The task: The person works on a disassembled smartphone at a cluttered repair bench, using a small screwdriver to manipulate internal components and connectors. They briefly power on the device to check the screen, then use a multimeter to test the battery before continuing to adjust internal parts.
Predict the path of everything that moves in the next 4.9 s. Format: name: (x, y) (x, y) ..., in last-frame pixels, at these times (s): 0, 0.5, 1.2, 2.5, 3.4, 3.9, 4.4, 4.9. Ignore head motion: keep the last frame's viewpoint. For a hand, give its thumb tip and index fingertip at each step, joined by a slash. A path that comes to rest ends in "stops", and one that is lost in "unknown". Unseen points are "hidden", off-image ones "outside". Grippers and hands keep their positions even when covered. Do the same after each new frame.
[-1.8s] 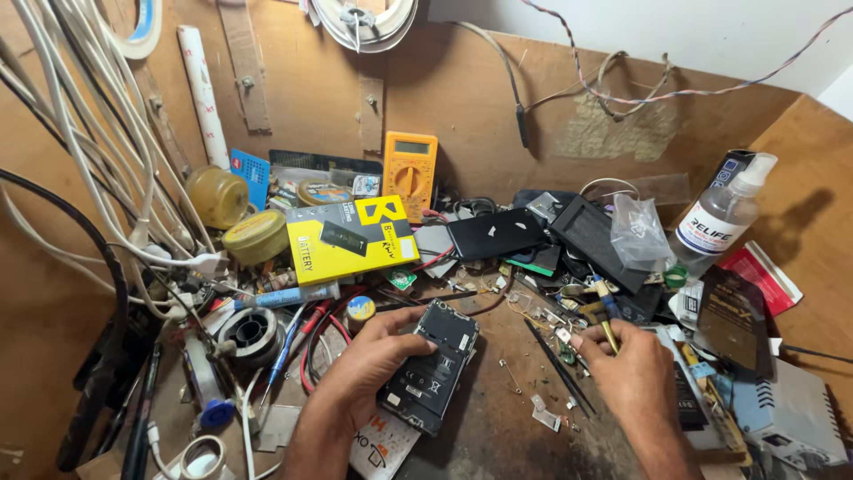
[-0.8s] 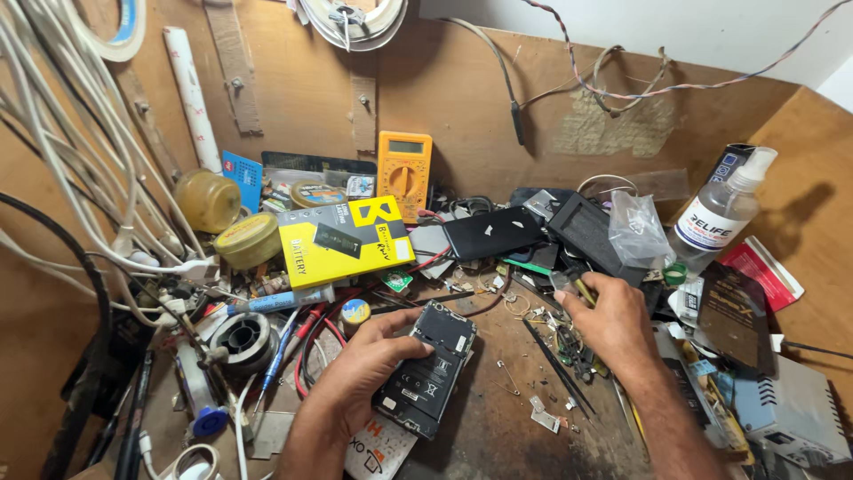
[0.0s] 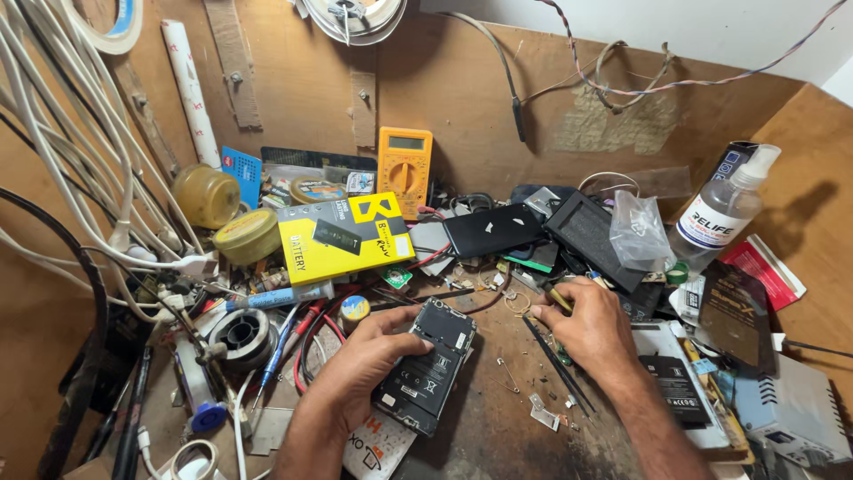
small yellow screwdriver with black cap: (561, 301) (573, 296) (553, 307) (525, 313) (448, 310) (447, 313) (453, 311) (460, 304)
left hand: (425, 346)/(429, 316) (428, 345)/(440, 316) (428, 345)/(435, 315) (435, 349)/(450, 315) (436, 349)/(443, 322) (437, 350)/(448, 322) (436, 350)/(450, 319) (438, 348)/(442, 317)
right hand: (536, 309)/(548, 302) (551, 295)/(567, 295) (528, 318)/(525, 306) (505, 310)/(518, 302) (441, 319)/(436, 303) (440, 321)/(440, 311) (436, 321)/(444, 320) (439, 312)/(451, 313)

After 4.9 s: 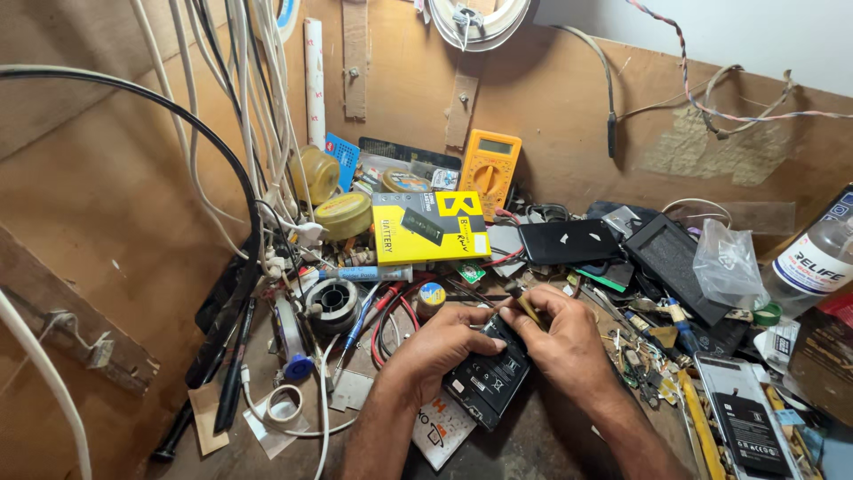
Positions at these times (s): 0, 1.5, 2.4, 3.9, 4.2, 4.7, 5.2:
small yellow screwdriver with black cap: (528, 308) (532, 309) (530, 311) (571, 291) (589, 285) (576, 289) (558, 298)
left hand: (501, 347)/(505, 318) (507, 350)/(518, 340) (506, 349)/(514, 338) (507, 341)/(518, 331) (503, 334)/(517, 330) (502, 330)/(517, 323) (503, 330)/(519, 322)
right hand: (506, 313)/(517, 315) (511, 314)/(518, 314) (505, 316)/(513, 324) (553, 293)/(541, 281) (590, 282)/(570, 271) (580, 279)/(581, 276) (549, 303)/(597, 258)

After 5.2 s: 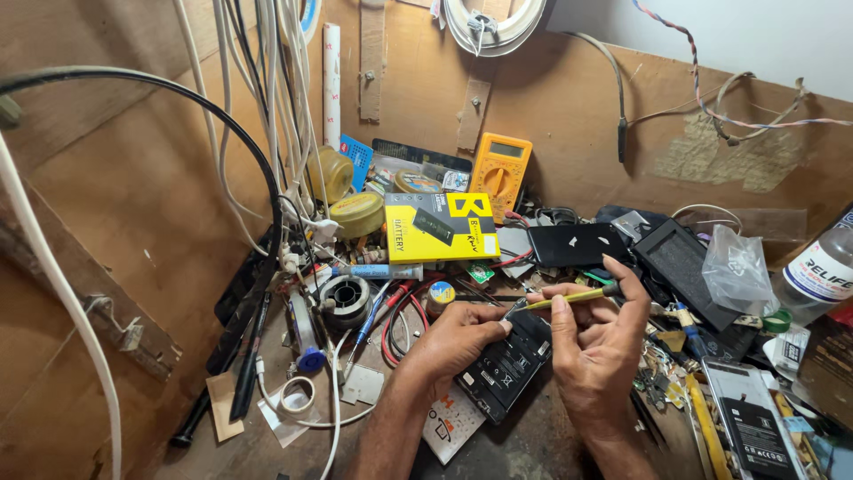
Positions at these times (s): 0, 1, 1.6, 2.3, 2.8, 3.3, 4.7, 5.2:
small yellow screwdriver with black cap: (566, 299) (563, 303) (559, 303) (558, 303) (551, 296) (542, 286) stops
right hand: (557, 304)/(605, 260) (552, 309)/(595, 264) (546, 308)/(585, 264) (545, 304)/(585, 264) (534, 291)/(566, 281) (526, 284)/(547, 275) (523, 294)/(530, 265) (519, 282)/(548, 268)

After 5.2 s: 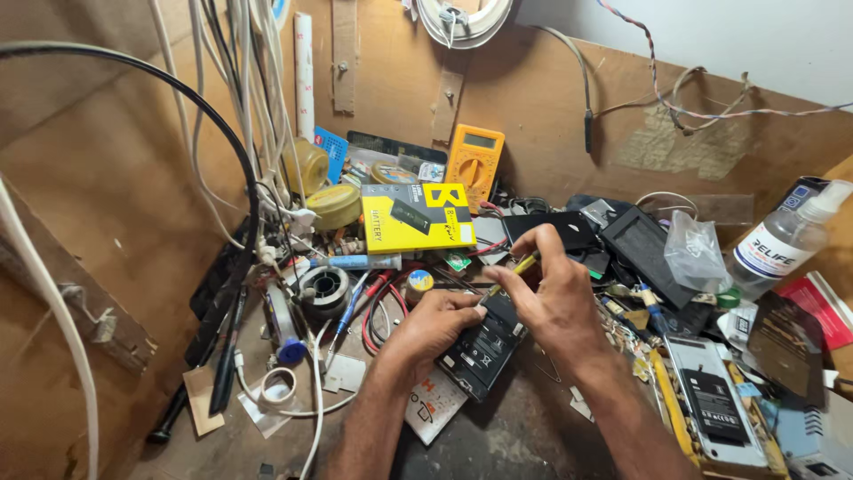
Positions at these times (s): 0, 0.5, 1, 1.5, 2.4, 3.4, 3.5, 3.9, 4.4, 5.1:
black smartphone with back cover removed: (485, 344) (484, 343) (484, 343) (486, 344) (486, 342) (484, 315) (487, 313) (493, 300) (498, 302) (485, 304)
small yellow screwdriver with black cap: (517, 269) (514, 269) (514, 268) (516, 269) hidden (553, 341) (545, 346) (544, 361) (554, 361) (576, 337)
left hand: (483, 315)/(497, 311) (483, 317)/(497, 314) (481, 316)/(493, 313) (485, 315)/(497, 315) (491, 328)/(500, 313) (483, 297)/(488, 281) (479, 281)/(491, 274) (454, 257)/(493, 251) (469, 272)/(501, 255) (453, 264)/(513, 273)
right hand: (495, 268)/(522, 253) (496, 276)/(502, 253) (491, 270)/(516, 251) (495, 276)/(509, 256) (708, 175)/(725, 140) (525, 318)/(524, 329) (522, 332)/(517, 338) (521, 335)/(515, 320) (532, 336)/(519, 321) (548, 319)/(537, 315)

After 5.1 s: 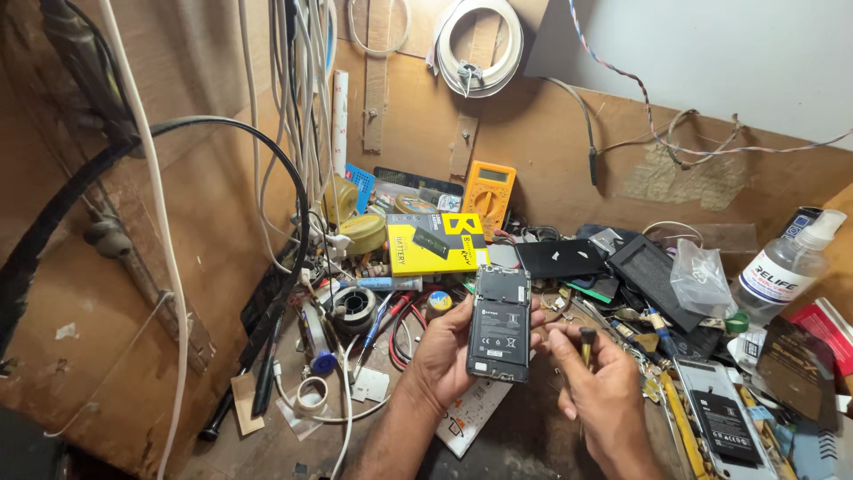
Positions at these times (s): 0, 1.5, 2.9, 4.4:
black smartphone with back cover removed: (500, 324) (506, 338) (521, 339) (528, 354)
small yellow screwdriver with black cap: (586, 357) (576, 337) (589, 397) (572, 370)
left hand: (469, 287)/(526, 296) (487, 298)/(519, 296) (477, 296)/(509, 302) (498, 319)/(512, 310)
right hand: (560, 339)/(549, 336) (541, 321)/(542, 324) (563, 360)/(545, 368) (516, 366)/(538, 353)

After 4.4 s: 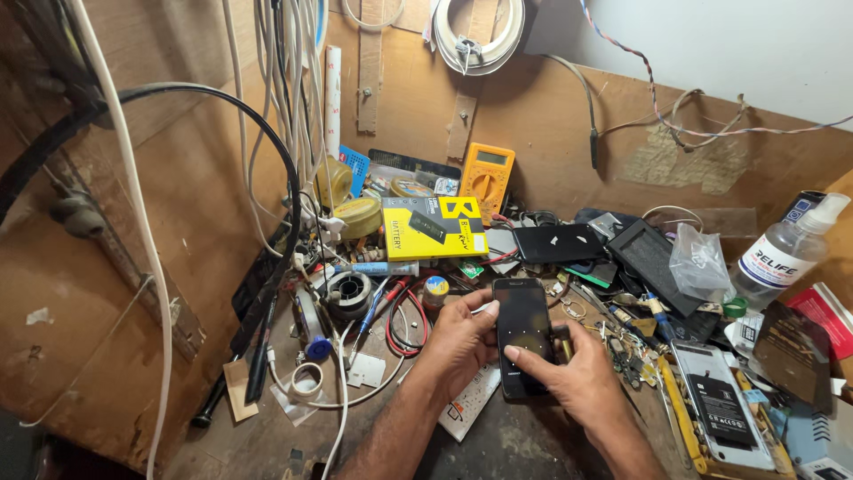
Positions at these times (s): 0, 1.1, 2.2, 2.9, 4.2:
right hand: (513, 351)/(536, 338) (561, 326)/(558, 359) (529, 327)/(533, 339) (539, 336)/(537, 337) (548, 353)/(544, 338)

